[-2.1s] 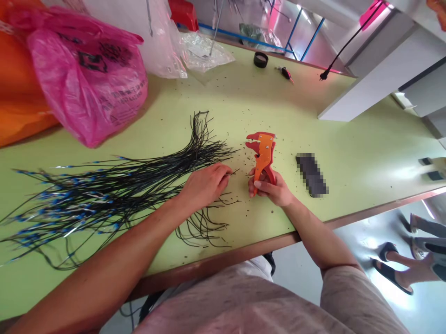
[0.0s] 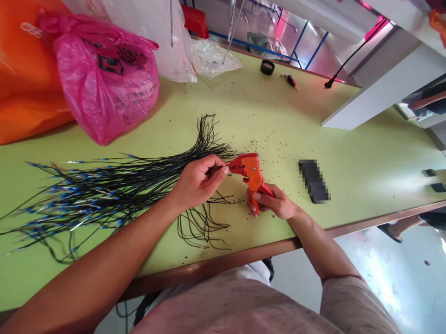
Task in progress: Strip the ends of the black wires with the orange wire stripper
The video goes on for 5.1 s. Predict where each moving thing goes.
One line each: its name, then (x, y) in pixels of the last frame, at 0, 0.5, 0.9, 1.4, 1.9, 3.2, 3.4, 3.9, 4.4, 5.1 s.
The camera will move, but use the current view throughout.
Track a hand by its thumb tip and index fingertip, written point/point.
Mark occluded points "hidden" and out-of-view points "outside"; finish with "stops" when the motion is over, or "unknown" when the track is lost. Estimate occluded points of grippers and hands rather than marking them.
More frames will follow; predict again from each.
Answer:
orange wire stripper: (253, 176) (255, 173) (282, 156) (278, 157) (272, 160) (252, 177) (251, 178) (251, 177) (254, 174) (259, 172)
single black wire: (224, 168) (225, 168) (230, 186) hidden hidden hidden hidden hidden hidden hidden
left hand: (229, 170)/(224, 175) (230, 170)/(224, 176) (234, 188)/(235, 189) (227, 173)/(226, 168) (221, 171)/(221, 171) (233, 169)/(227, 171) (233, 170)/(227, 172) (231, 170)/(223, 172) (232, 168)/(224, 171) (229, 164)/(224, 164)
right hand: (253, 195)/(248, 199) (254, 192)/(257, 197) (272, 175)/(267, 171) (267, 179)/(262, 174) (262, 183)/(258, 176) (252, 205)/(244, 198) (250, 202)/(245, 199) (248, 199)/(249, 201) (250, 194)/(253, 197) (252, 200)/(246, 190)

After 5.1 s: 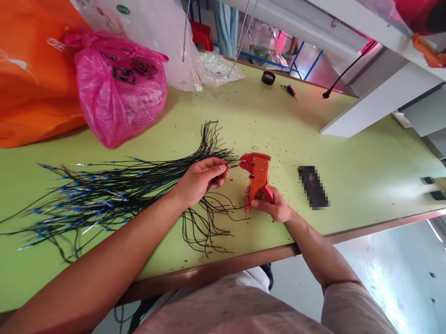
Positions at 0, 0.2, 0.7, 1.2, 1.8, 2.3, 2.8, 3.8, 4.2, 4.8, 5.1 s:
orange wire stripper: (259, 176) (258, 177) (257, 177) (259, 175) (267, 170) (273, 169) (266, 173) (256, 178) (257, 178) (260, 174) (254, 179)
single black wire: (226, 167) (223, 165) (224, 168) (225, 168) (228, 173) (233, 179) (233, 182) (234, 185) (234, 185) (228, 172) (226, 170)
left hand: (231, 169)/(226, 169) (230, 165)/(225, 170) (232, 166)/(225, 170) (232, 167)/(225, 171) (238, 174)/(234, 177) (240, 181)/(238, 173) (242, 185)/(238, 177) (241, 188)/(241, 186) (239, 189)/(239, 190) (235, 173)/(231, 179) (233, 171)/(226, 177)
right hand: (252, 204)/(247, 195) (252, 204)/(247, 195) (251, 205)/(247, 195) (252, 204)/(247, 194) (256, 198)/(252, 186) (257, 197)/(254, 184) (254, 205)/(249, 189) (247, 207)/(244, 192) (247, 207)/(243, 191) (255, 200)/(250, 191) (253, 207)/(248, 198)

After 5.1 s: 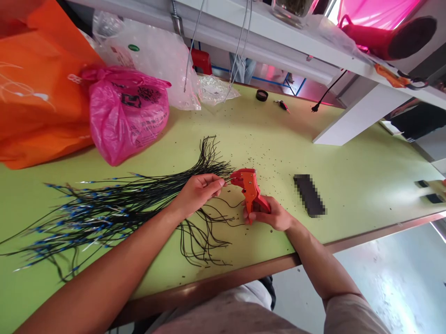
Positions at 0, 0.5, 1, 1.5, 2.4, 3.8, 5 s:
orange wire stripper: (250, 189) (248, 193) (248, 193) (248, 192) (253, 188) (252, 190) (272, 173)
left hand: (229, 183)/(223, 189) (230, 185)/(221, 189) (227, 188)/(220, 189) (228, 187)/(218, 190) (228, 183)/(226, 189) (231, 186)/(224, 194) (234, 220)/(231, 226)
right hand: (249, 217)/(244, 209) (247, 219)/(246, 216) (246, 217)/(245, 216) (245, 215)/(249, 217) (252, 217)/(246, 206) (247, 209)/(252, 215) (269, 201)/(258, 187)

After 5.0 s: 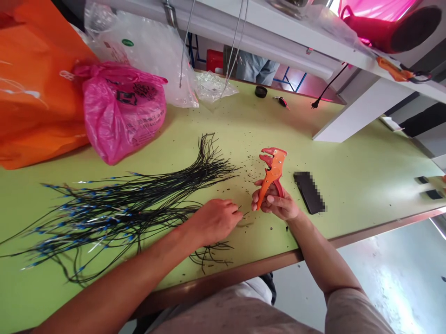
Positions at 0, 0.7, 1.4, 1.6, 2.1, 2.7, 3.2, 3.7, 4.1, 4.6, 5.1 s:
orange wire stripper: (272, 171) (265, 175) (259, 182) (240, 190) (198, 185) (197, 176) (219, 162) (226, 156) (217, 165) (240, 197) (247, 221)
single black wire: hidden hidden hidden hidden outside outside (225, 226) (238, 224) (234, 236) (231, 241) (226, 238)
left hand: (234, 217)/(231, 224) (235, 250)/(245, 232) (198, 182)/(201, 180) (198, 180)/(200, 177) (55, 246)/(14, 279) outside (238, 222)/(233, 207) (244, 225)/(239, 216) (235, 257)/(244, 239) (235, 255)/(246, 238) (230, 254)/(245, 227)
right hand: (269, 199)/(257, 185) (259, 204)/(250, 192) (251, 208)/(247, 199) (241, 206)/(238, 201) (207, 199)/(205, 194) (203, 197)/(203, 190) (217, 183)/(221, 181) (226, 177)/(228, 176) (224, 190)/(225, 187) (241, 224)/(234, 213) (244, 243)/(241, 233)

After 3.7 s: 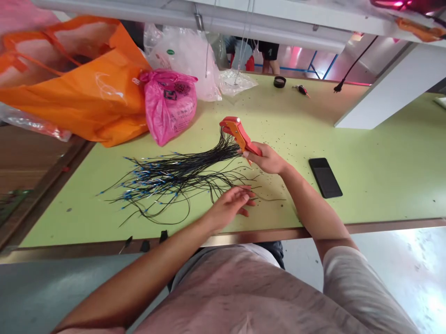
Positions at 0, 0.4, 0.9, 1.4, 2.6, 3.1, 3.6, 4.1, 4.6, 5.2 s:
orange wire stripper: (240, 136) (228, 139) (244, 169) (251, 193) (233, 197) (238, 169) (220, 180) (230, 177) (258, 162) (218, 145)
single black wire: (249, 195) (246, 206) (242, 205) (238, 203) (212, 183) hidden hidden hidden hidden hidden
left hand: (253, 194)/(250, 190) (245, 220)/(254, 210) (245, 216)/(255, 205) (240, 213)/(253, 193) (203, 168)/(203, 146) (204, 196)/(215, 172) (194, 210)/(205, 204) (192, 217)/(189, 208) (223, 189)/(224, 168) (224, 179)/(231, 180)
right hand: (240, 154)/(242, 155) (236, 159)/(238, 160) (250, 191)/(246, 183) (254, 212)/(252, 203) (236, 233)/(235, 219) (242, 199)/(249, 198) (241, 191)/(241, 186) (244, 191)/(243, 182) (261, 178)/(267, 173) (228, 161)/(235, 157)

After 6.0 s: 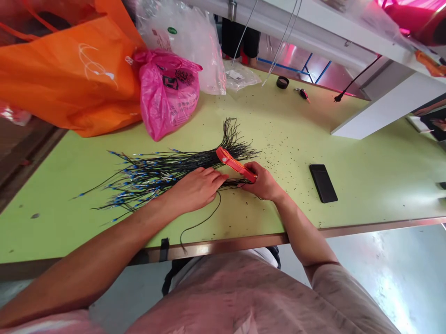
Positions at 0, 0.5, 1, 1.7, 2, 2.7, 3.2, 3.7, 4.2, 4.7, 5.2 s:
orange wire stripper: (236, 164) (285, 161) (282, 172) stops
small bunch of black wires: (213, 185) (215, 179) (205, 169) (202, 169) (211, 168) (208, 175) (183, 192) (180, 190) (182, 198) (162, 208) (172, 216)
left hand: (214, 190)/(224, 181) (218, 183)/(220, 178) (219, 175)/(220, 175) (222, 175)/(210, 183) (224, 183)/(213, 191) (214, 192)/(222, 178) (189, 189)/(192, 186) (170, 195)/(185, 190) (163, 195)/(182, 185) (200, 179)/(200, 183) (194, 172)/(199, 171)
right hand: (238, 186)/(242, 170) (284, 171)/(294, 161) (284, 183)/(290, 175) (197, 174)/(205, 157) (211, 157)/(209, 174) (237, 145)/(238, 162) (223, 155)/(232, 182) (238, 145)/(238, 174) (206, 175)/(213, 182) (200, 215)/(198, 244) (192, 219)/(191, 251)

